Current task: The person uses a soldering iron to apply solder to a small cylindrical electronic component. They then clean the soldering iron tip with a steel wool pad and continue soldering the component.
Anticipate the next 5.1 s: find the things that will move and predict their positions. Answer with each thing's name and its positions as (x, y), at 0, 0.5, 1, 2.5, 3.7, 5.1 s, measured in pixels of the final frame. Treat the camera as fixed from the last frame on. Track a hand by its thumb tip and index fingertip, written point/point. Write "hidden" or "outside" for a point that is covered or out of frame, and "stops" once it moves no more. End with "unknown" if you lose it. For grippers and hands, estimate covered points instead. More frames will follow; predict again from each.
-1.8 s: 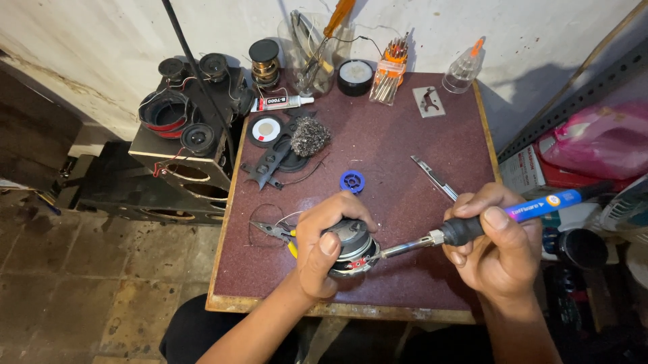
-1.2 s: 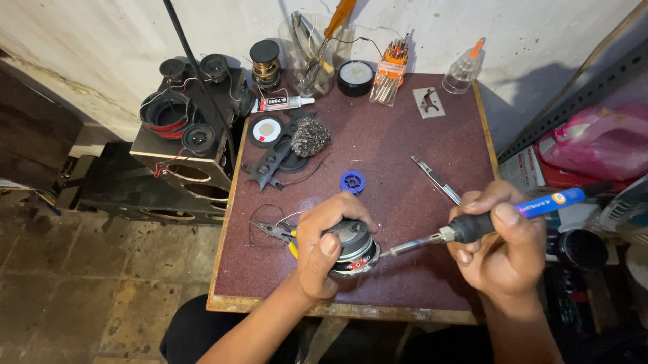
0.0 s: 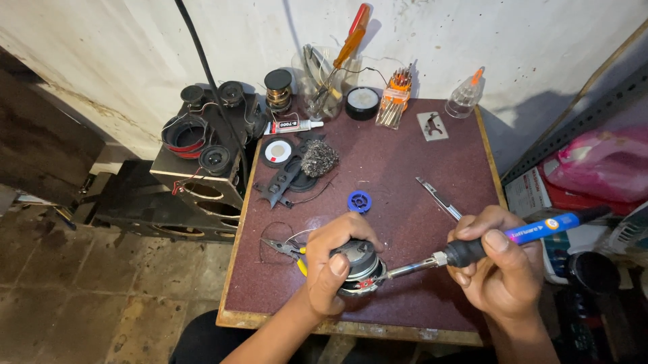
left hand: (341, 260)/(377, 253) (341, 258)/(377, 252) (341, 258)/(377, 252) (340, 243)/(377, 244) stops

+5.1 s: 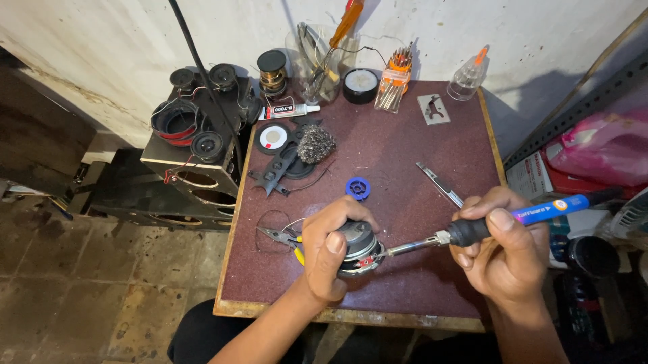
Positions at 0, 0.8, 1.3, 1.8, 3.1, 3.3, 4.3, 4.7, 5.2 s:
blue-handled soldering iron: (470, 232) (491, 225) (509, 224) (512, 223) (471, 243) stops
small cylindrical speaker driver: (358, 248) (357, 253) (356, 259) stops
left hand: (336, 237)/(375, 234) (334, 244)/(373, 238) (332, 251)/(374, 245) (326, 247)/(374, 244) (332, 246)/(378, 244) (333, 249)/(378, 244) stops
right hand: (494, 216)/(470, 222) (521, 212)/(493, 216) (536, 207)/(508, 216) (541, 206)/(512, 213) (497, 228)/(469, 232) stops

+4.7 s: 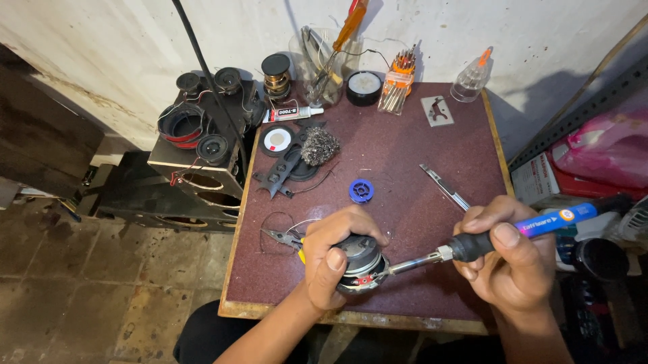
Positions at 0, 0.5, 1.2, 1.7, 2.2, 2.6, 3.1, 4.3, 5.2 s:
blue-handled soldering iron: (474, 246) (472, 246) (571, 213) (599, 176) (541, 157) (420, 98) (411, 101) (501, 202) (528, 196)
small cylindrical speaker driver: (360, 263) (361, 263) (382, 269) (401, 133) (387, 142) stops
steel wool pad: (320, 146) (320, 146) (320, 146) (320, 146) (320, 146) (320, 146) (320, 146) (375, 177) (360, 169)
left hand: (338, 252)/(381, 247) (339, 251)/(382, 247) (381, 278)/(397, 246) (406, 148)/(414, 117) (384, 152)/(398, 122) (299, 162)/(304, 137) (309, 169)/(318, 115) (366, 195)/(380, 159) (364, 184)/(361, 149)
right hand: (498, 228)/(472, 234) (496, 229)/(471, 234) (607, 200)/(575, 202) (643, 170)/(599, 168) (555, 149)/(538, 141) (414, 89)/(414, 91) (410, 89)/(408, 100) (525, 191)/(501, 190) (566, 187)/(536, 194)

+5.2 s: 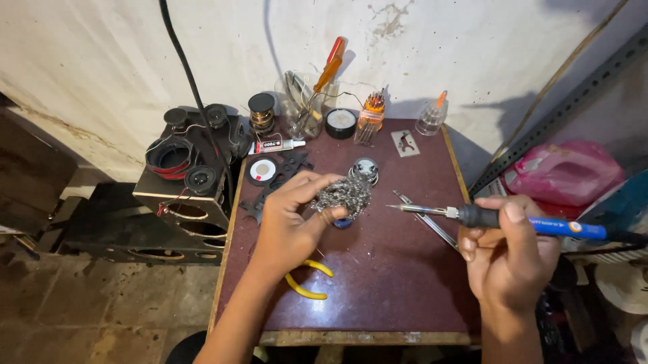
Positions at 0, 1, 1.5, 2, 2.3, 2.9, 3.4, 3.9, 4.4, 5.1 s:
blue-handled soldering iron: (483, 216) (451, 222) (464, 221) (466, 216) (454, 218) (455, 213) (463, 213) (487, 201) (461, 185) (444, 172)
steel wool pad: (344, 196) (359, 205) (358, 204) (350, 201) (353, 202) (353, 202) (347, 199) (313, 164) hidden hidden
left hand: (347, 209)/(344, 179) (360, 222)/(359, 187) (360, 222)/(357, 187) (353, 216)/(346, 181) (356, 217)/(352, 188) (356, 217)/(350, 185) (352, 214)/(346, 180) (315, 180)/(310, 148) (358, 205)/(362, 191) (357, 182)/(359, 178)
right hand: (510, 208)/(489, 214) (468, 219)/(457, 214) (483, 214)/(467, 210) (484, 211)/(468, 207) (474, 211)/(456, 206) (473, 206)/(454, 201) (481, 207)/(463, 205) (507, 195)/(485, 190) (464, 173)/(461, 179) (443, 162)/(443, 167)

